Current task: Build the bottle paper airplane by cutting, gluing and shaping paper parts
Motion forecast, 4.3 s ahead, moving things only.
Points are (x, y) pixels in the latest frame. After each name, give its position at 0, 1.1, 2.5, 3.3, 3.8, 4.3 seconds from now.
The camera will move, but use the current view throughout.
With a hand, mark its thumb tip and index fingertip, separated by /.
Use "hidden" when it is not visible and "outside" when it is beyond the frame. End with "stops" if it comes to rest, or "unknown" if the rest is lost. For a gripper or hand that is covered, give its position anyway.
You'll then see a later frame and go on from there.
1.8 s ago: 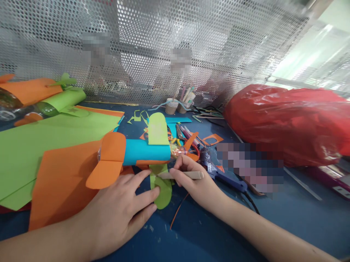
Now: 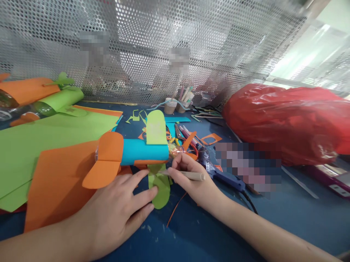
beige marker pen: (183, 175) (182, 171) (179, 170) stops
right hand: (168, 169)/(176, 171) (170, 165)/(178, 170) (169, 163)/(176, 169) (168, 165)/(176, 171) (169, 162)/(177, 169) (171, 162)/(178, 169)

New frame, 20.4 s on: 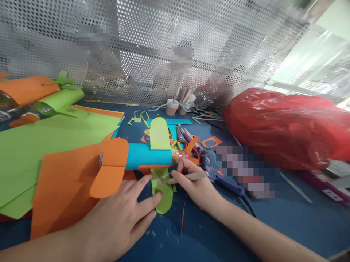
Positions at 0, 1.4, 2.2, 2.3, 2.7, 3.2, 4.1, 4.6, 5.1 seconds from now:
right hand: (171, 170)/(181, 177) (171, 169)/(180, 176) (172, 170)/(181, 176) (172, 170)/(181, 176) (177, 162)/(183, 173) (172, 168)/(180, 173) (172, 174)/(181, 176) stops

